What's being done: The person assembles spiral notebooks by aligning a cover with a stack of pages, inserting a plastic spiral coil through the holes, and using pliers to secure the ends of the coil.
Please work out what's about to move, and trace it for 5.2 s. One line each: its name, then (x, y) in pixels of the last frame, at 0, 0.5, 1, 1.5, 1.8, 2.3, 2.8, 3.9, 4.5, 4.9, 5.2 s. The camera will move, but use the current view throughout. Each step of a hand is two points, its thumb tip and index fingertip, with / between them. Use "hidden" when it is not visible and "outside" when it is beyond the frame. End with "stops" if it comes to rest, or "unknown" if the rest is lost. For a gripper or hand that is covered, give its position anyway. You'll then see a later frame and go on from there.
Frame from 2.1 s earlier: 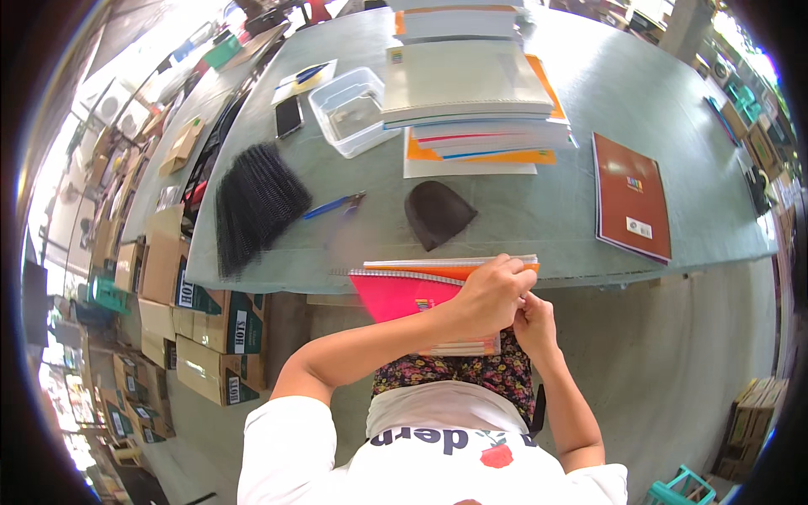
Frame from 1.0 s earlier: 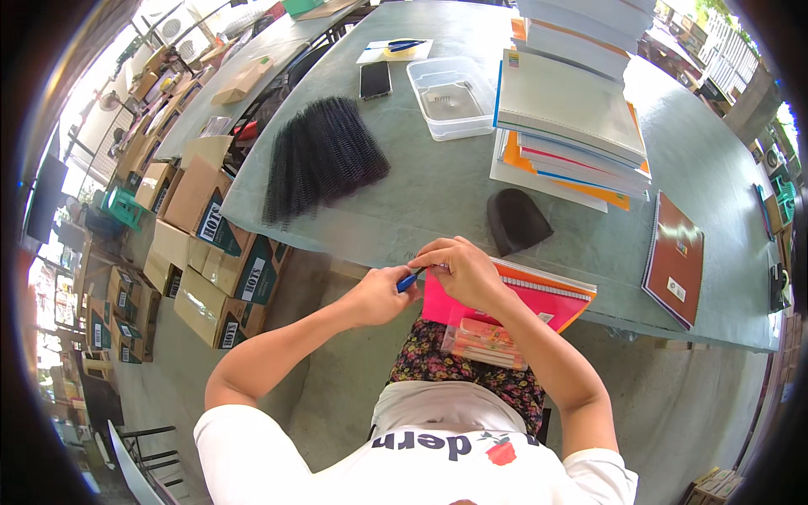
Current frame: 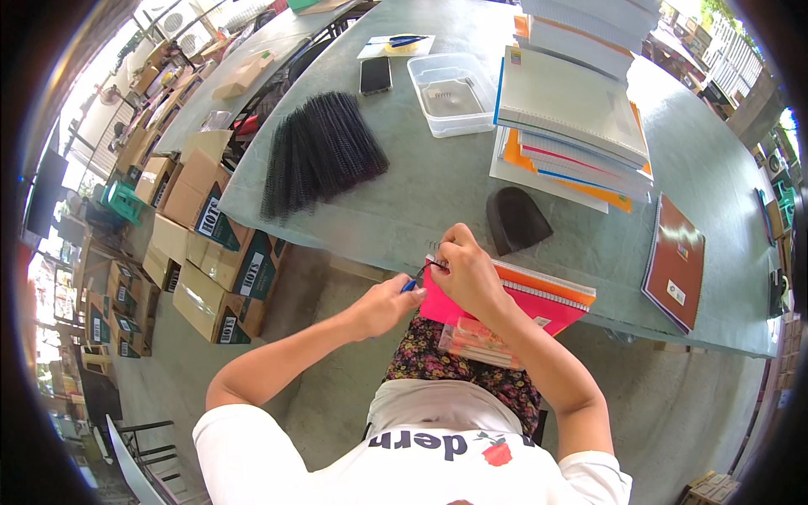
pink spiral notebook: (502, 306) (515, 315) (724, 259) (737, 251) (691, 280) (689, 268) (675, 257) stops
orange notebook: (533, 284) (533, 284) (533, 284) (533, 284) (533, 284) (533, 284) (533, 284) (504, 294) stops
blue-handled pliers: (413, 282) (418, 163) (410, 171) (409, 192) (419, 193) (431, 193) (409, 205) stops
black spiral coil: hidden hidden hidden hidden hidden hidden hidden hidden (283, 173) (381, 333) (403, 281)
left hand: (419, 291)/(414, 303) (434, 174)/(428, 180) (413, 180)/(402, 167) (410, 199)/(401, 180) (418, 200)/(408, 180) (431, 201)/(415, 180) (296, 166)/(290, 173) (282, 175)/(276, 183) (237, 172)/(234, 162) (415, 305)/(432, 268) (430, 275)/(425, 272)
right hand: (433, 268)/(441, 262) (443, 302)/(443, 289) (734, 290)/(739, 279) (755, 248)/(754, 240) (674, 240)/(691, 221) (665, 230)/(667, 218) (500, 493)/outside (458, 268)/(459, 260) (456, 264)/(458, 261) (452, 268)/(447, 258) (458, 272)/(446, 260)

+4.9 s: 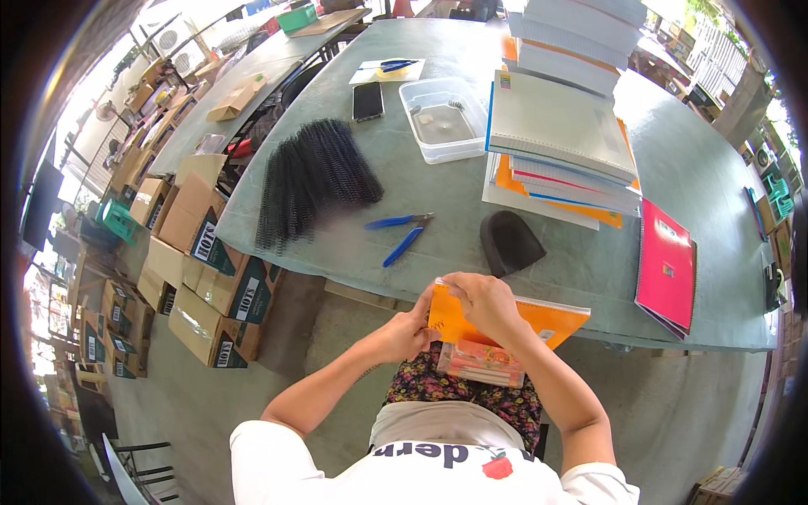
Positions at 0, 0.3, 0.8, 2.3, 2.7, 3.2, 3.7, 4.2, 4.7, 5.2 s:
orange notebook: (505, 318) (506, 319) (503, 324) (513, 323) (499, 325) (495, 327) (492, 328) (499, 327) (501, 325) (489, 319)
dark rounded rubber pad: (510, 242) (510, 242) (510, 242) (455, 241) (440, 301) (436, 302) (450, 295) (474, 304) (498, 318) (514, 339)
black spiral coil: (385, 356) (405, 306) (407, 298) (341, 266) (349, 278) (349, 273) (377, 277) (420, 273) (484, 282) (516, 292)
left hand: (415, 328)/(431, 291) (429, 299)/(424, 296) (431, 285)/(426, 293) (467, 241)/(477, 196) (421, 290)/(428, 273) (429, 309)/(437, 298) (434, 304)/(445, 288) (461, 307)/(472, 294) (485, 310)/(499, 297) (507, 311)/(523, 297)
right hand: (451, 292)/(445, 282) (456, 295)/(445, 284) (453, 300)/(442, 290) (455, 294)/(460, 282) (513, 314)/(519, 310) (505, 314)/(512, 312) (500, 314)/(509, 311) (502, 316)/(510, 312) (551, 330)/(550, 320) (547, 329)/(548, 320)

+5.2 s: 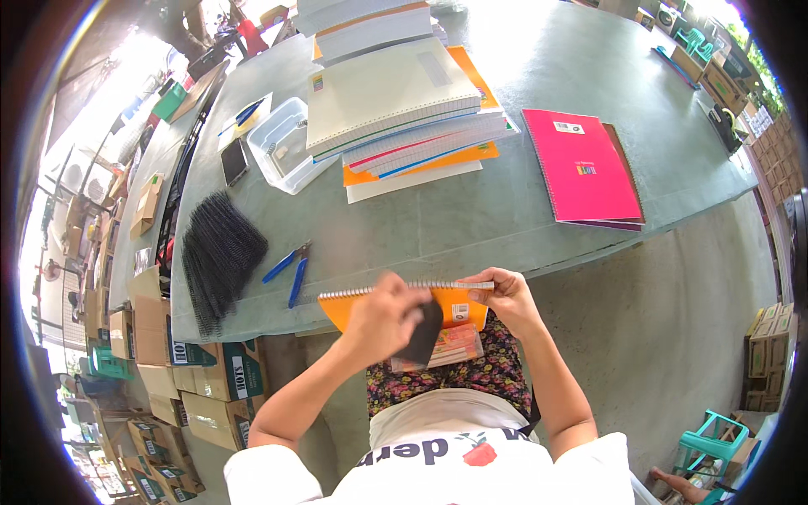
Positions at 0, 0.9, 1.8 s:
dark rounded rubber pad: (420, 327) (389, 238) (393, 216)
left hand: (404, 302)/(409, 282) (382, 222)/(377, 211) (430, 266)/(421, 230)
right hand: (467, 294)/(463, 285) (461, 288)/(450, 284) (482, 284)/(481, 270)

